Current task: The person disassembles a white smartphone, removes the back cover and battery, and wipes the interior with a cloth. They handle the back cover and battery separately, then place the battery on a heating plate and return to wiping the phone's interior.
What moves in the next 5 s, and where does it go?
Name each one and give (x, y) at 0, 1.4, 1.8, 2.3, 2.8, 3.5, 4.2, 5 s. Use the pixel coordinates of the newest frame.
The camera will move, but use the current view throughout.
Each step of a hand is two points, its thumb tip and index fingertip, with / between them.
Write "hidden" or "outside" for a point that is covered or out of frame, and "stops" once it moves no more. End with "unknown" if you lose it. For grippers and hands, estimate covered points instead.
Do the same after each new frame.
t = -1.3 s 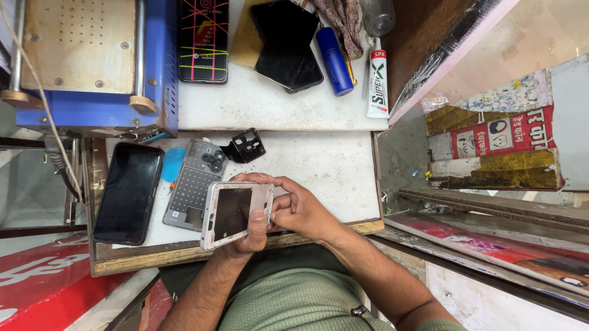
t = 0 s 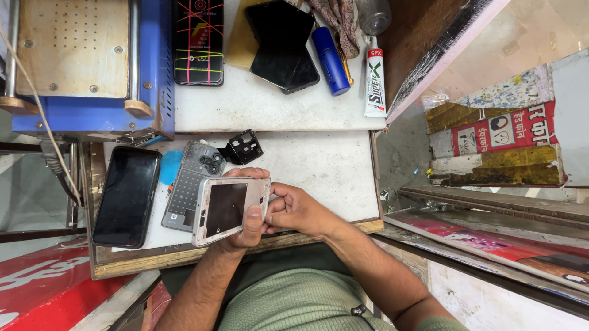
white smartphone frame: (233, 211) (240, 215) (243, 214) (238, 217) (244, 223) (259, 224) (280, 232) (225, 190)
left hand: (257, 209)/(239, 168) (267, 213)/(252, 172) (269, 214)/(261, 174) (268, 214)/(252, 171) (267, 214)/(254, 175) (279, 210)/(261, 180) (291, 214)/(274, 190) (246, 192)/(230, 153)
right hand: (267, 214)/(255, 199) (272, 212)/(262, 214) (269, 212)/(263, 214) (270, 215)/(259, 210) (267, 216)/(256, 208) (270, 217)/(270, 215) (272, 222)/(276, 213) (273, 191)/(261, 191)

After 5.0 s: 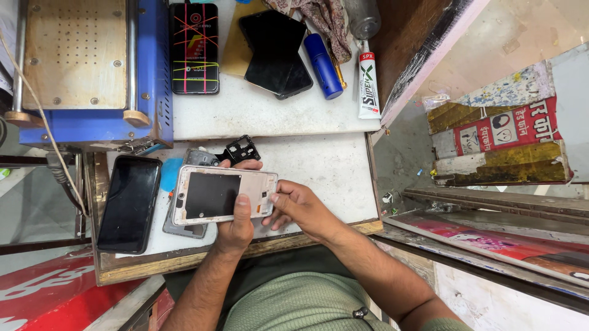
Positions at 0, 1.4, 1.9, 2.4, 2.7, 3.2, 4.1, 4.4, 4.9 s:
white smartphone frame: (225, 195) (249, 177) (261, 177) (258, 177) (258, 178) (258, 178) (251, 178) stops
left hand: (245, 196)/(229, 159) (261, 190)/(272, 166) (267, 195)/(274, 166) (265, 193)/(273, 166) (266, 194)/(273, 172) (266, 195)/(272, 168) (258, 192)/(265, 161) (259, 192)/(270, 165) (259, 194)/(271, 165)
right hand: (273, 195)/(261, 196) (276, 186)/(273, 172) (278, 172)/(273, 167) (279, 175)/(272, 168) (280, 178)/(276, 171) (280, 176)/(272, 167) (284, 192)/(268, 164) (282, 185)/(271, 168) (283, 193)/(271, 168)

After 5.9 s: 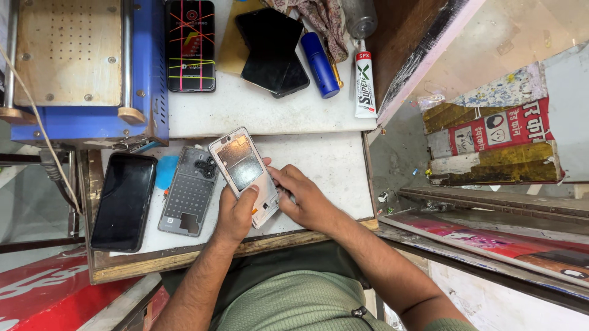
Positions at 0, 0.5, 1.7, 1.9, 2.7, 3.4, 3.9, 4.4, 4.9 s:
left hand: (252, 190)/(266, 164) (253, 190)/(266, 163) (256, 192)/(270, 167) (256, 192)/(270, 166) (256, 191)/(271, 166) (262, 192)/(276, 170) (261, 192)/(274, 169) stops
right hand: (282, 196)/(267, 167) (284, 202)/(268, 166) (279, 189)/(270, 176) (284, 199)/(271, 176) (286, 198)/(275, 171) (282, 187)/(276, 177) stops

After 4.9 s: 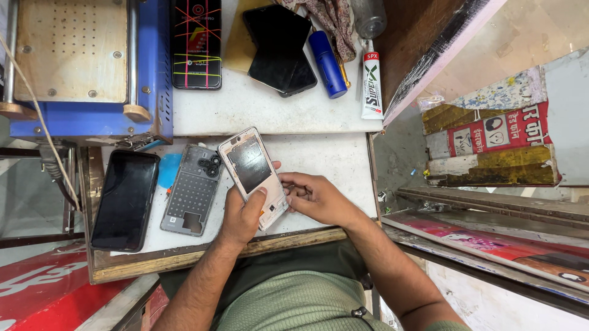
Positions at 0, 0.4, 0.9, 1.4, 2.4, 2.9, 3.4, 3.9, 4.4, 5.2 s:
white smartphone frame: (254, 177) (258, 178) (258, 180) (257, 179) (255, 178) (254, 178) (260, 179) (262, 179) (265, 180) (267, 181)
left hand: (260, 193)/(275, 168) (263, 193)/(276, 169) (263, 193)/(277, 170) (262, 193)/(276, 169) (261, 193)/(276, 168) (260, 192)/(274, 167) (265, 195)/(277, 168) (266, 195)/(278, 168) (270, 195)/(281, 170) (272, 196)/(280, 172)
right hand: (288, 199)/(275, 178) (286, 189)/(279, 181) (284, 189)/(277, 182) (287, 196)/(276, 180) (286, 195)/(277, 179) (287, 204)/(274, 180) (285, 187)/(279, 171) (290, 193)/(281, 171) (286, 182)/(282, 170) (287, 189)/(282, 170)

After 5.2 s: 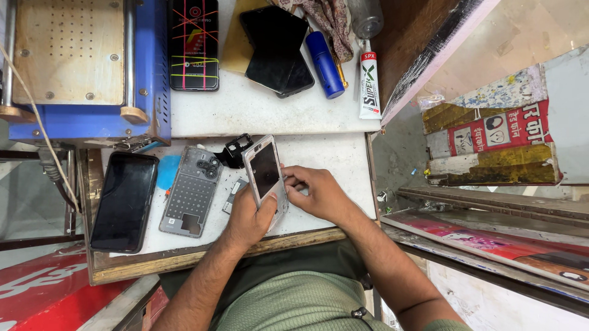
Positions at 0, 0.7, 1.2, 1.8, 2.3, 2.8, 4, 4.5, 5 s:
left hand: (271, 196)/(279, 172) (271, 195)/(278, 179) (272, 195)/(279, 176) (269, 195)/(279, 172) (265, 196)/(277, 176) (267, 194)/(276, 183) (270, 197)/(279, 185) (271, 198)/(280, 185) (281, 199)/(282, 175)
right hand: (286, 189)/(281, 170) (285, 183)/(281, 172) (285, 182)/(281, 174) (284, 191)/(277, 175) (284, 181)/(278, 174) (280, 175)/(280, 176) (289, 164)/(280, 178) (284, 179)/(281, 170) (287, 149)/(280, 140)

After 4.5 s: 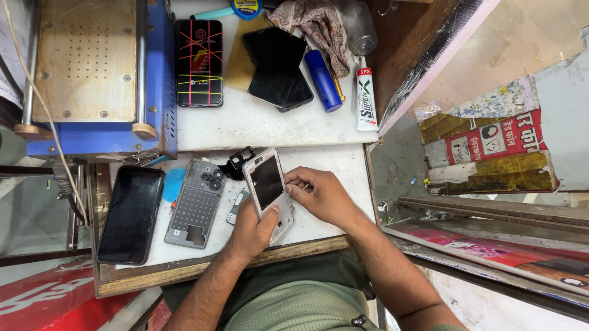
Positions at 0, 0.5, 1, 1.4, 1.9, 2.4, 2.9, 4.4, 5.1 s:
left hand: (273, 209)/(282, 195) (283, 209)/(283, 186) (285, 208)/(283, 180) (283, 212)/(285, 193) (282, 208)/(284, 191) (279, 207)/(282, 194) (282, 208)/(285, 197) (280, 206)/(283, 195) (277, 205)/(282, 191)
right hand: (286, 190)/(282, 181) (288, 160)/(282, 152) (289, 171)/(282, 157) (288, 169)/(282, 162) (288, 166)/(280, 158) (286, 168)/(282, 153) (289, 168)/(281, 161) (286, 175)/(278, 156) (285, 180)/(278, 153)

